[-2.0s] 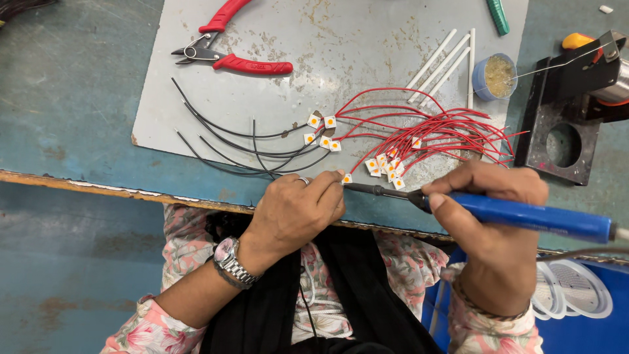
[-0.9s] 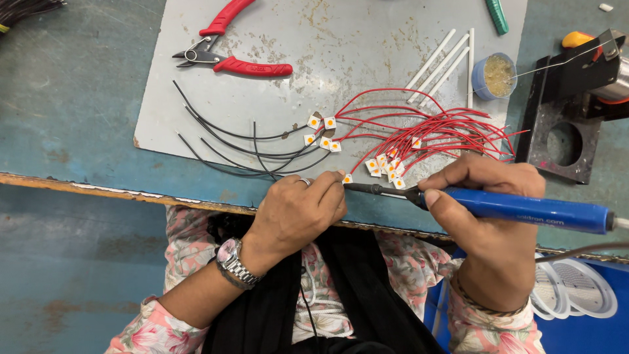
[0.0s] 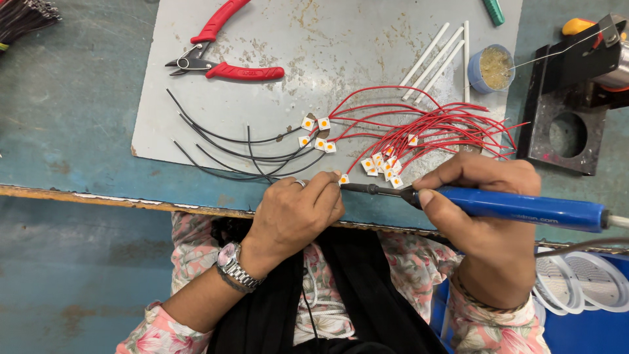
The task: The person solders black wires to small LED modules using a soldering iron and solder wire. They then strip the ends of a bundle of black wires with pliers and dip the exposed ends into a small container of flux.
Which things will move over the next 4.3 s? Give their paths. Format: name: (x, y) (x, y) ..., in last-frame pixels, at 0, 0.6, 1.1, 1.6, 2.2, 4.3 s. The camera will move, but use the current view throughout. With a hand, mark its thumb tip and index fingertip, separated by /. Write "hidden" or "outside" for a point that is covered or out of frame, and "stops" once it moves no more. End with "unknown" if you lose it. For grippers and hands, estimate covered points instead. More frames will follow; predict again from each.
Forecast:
blue soldering iron: (482, 203) (496, 199) (513, 197) (509, 201) (533, 204) (494, 188)
LED modules with red and black wires: (316, 136) (316, 136) (316, 136) (312, 132) (312, 123) hidden
left hand: (333, 191)/(329, 187) (332, 191)/(328, 191) (334, 193)/(327, 193) (304, 188)/(268, 128) (269, 139)/(262, 145) (207, 29)/outside
right hand: (427, 196)/(424, 185) (442, 193)/(444, 183) (484, 188)/(480, 178) (488, 191)/(481, 185) (524, 197)/(515, 187) (487, 182)/(500, 168)

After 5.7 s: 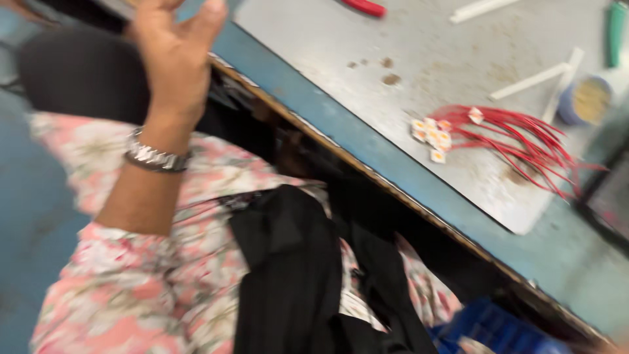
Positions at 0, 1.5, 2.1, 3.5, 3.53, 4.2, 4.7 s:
banded bundle of red and black wires: hidden (252, 12) (265, 176) (264, 169) (264, 169) (263, 175) (264, 177)
left hand: (208, 4)/outside outside (285, 138)/(314, 148) (274, 135)/(315, 154) (273, 135)/(315, 154) (275, 151)/(300, 174) (277, 153)/(296, 178)
right hand: (619, 259)/(619, 250) (569, 182)/(584, 173) (318, 155)/(321, 145) (302, 160)/(302, 153) (302, 159)/(303, 153) (299, 151)/(310, 133) (295, 150)/(307, 139)

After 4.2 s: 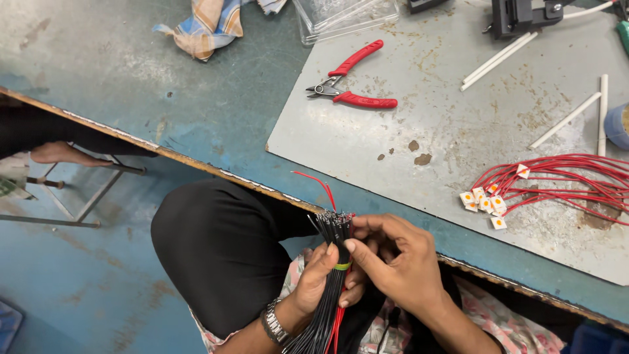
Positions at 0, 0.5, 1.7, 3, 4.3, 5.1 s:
left hand: (328, 246)/(356, 260) (331, 250)/(353, 265) (337, 246)/(362, 247) (329, 245)/(364, 229) (347, 243)/(350, 244) (341, 243)/(347, 238)
right hand: (352, 244)/(357, 222) (348, 244)/(356, 229) (355, 239)/(361, 228) (346, 254)/(355, 246) (356, 236)/(354, 233) (360, 240)/(357, 234)

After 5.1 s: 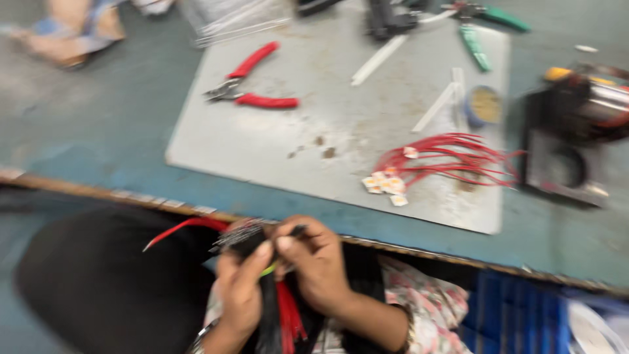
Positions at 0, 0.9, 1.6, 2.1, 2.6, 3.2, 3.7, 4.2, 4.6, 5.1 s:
banded bundle of red and black wires: (270, 293) (284, 296) (287, 286) (285, 296) (102, 61) (45, 91) stops
small bunch of black wires: (298, 232) (315, 238) (299, 228) (365, 200) (330, 239) (302, 236) (315, 243) (306, 254) (298, 249) (295, 250)
left hand: (267, 247)/(273, 240) (284, 247)/(287, 228) (274, 228)/(273, 224) (290, 246)/(278, 245) (156, 55)/outside (294, 251)/(297, 240) (305, 264)/(311, 249) (300, 267)/(308, 252) (293, 265)/(304, 252) (289, 263)/(299, 254)
right hand: (285, 240)/(282, 234) (292, 235)/(290, 230) (300, 230)/(293, 219) (451, 162)/(447, 154) (384, 203)/(378, 193) (314, 239)/(296, 215) (314, 252)/(319, 208) (309, 247)/(302, 219) (303, 249)/(304, 210) (301, 250)/(302, 212)

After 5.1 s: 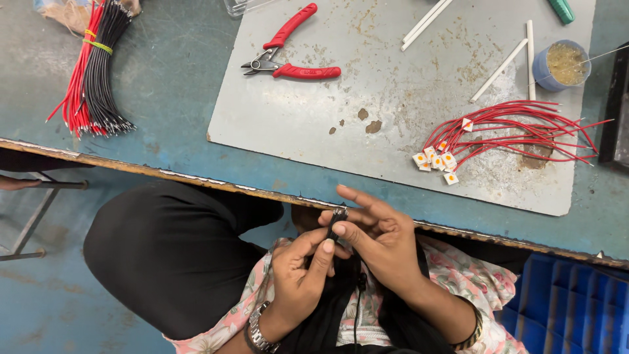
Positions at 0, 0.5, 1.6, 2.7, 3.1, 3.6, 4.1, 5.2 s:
left hand: (329, 242)/(339, 232) (334, 245)/(342, 245) (333, 239)/(345, 235) (325, 237)/(328, 236) (331, 238)/(332, 239) (324, 237)/(324, 236) (329, 240)/(333, 233) (326, 239)/(339, 242)
right hand: (341, 228)/(341, 190) (346, 234)/(345, 194) (350, 230)/(342, 200) (337, 228)/(326, 223) (339, 226)/(328, 221) (327, 226)/(314, 221) (333, 221)/(325, 206) (352, 193)/(343, 146)

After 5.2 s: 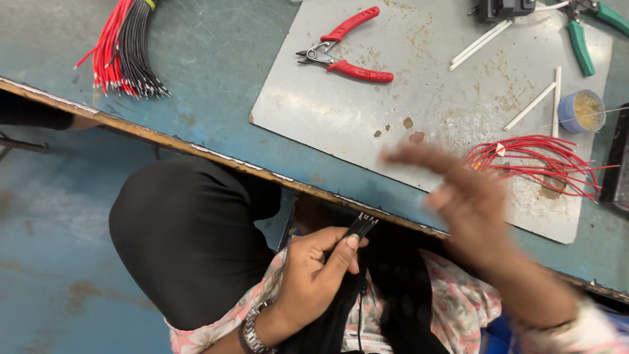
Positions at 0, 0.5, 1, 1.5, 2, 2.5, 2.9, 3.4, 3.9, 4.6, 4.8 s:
red-handled cutting pliers: (340, 52) (341, 52) (362, 162) (383, 267) (371, 271) stops
small bunch of black wires: (358, 230) (349, 234) (342, 251) (327, 247) (326, 243) stops
left hand: (355, 240)/(364, 245) (346, 240)/(353, 249) (361, 253)/(359, 249) (351, 244)/(356, 246) (350, 242)/(353, 253) (349, 241)/(352, 249) stops
right hand: (408, 197)/(398, 150) (337, 90)/(331, 25) unknown

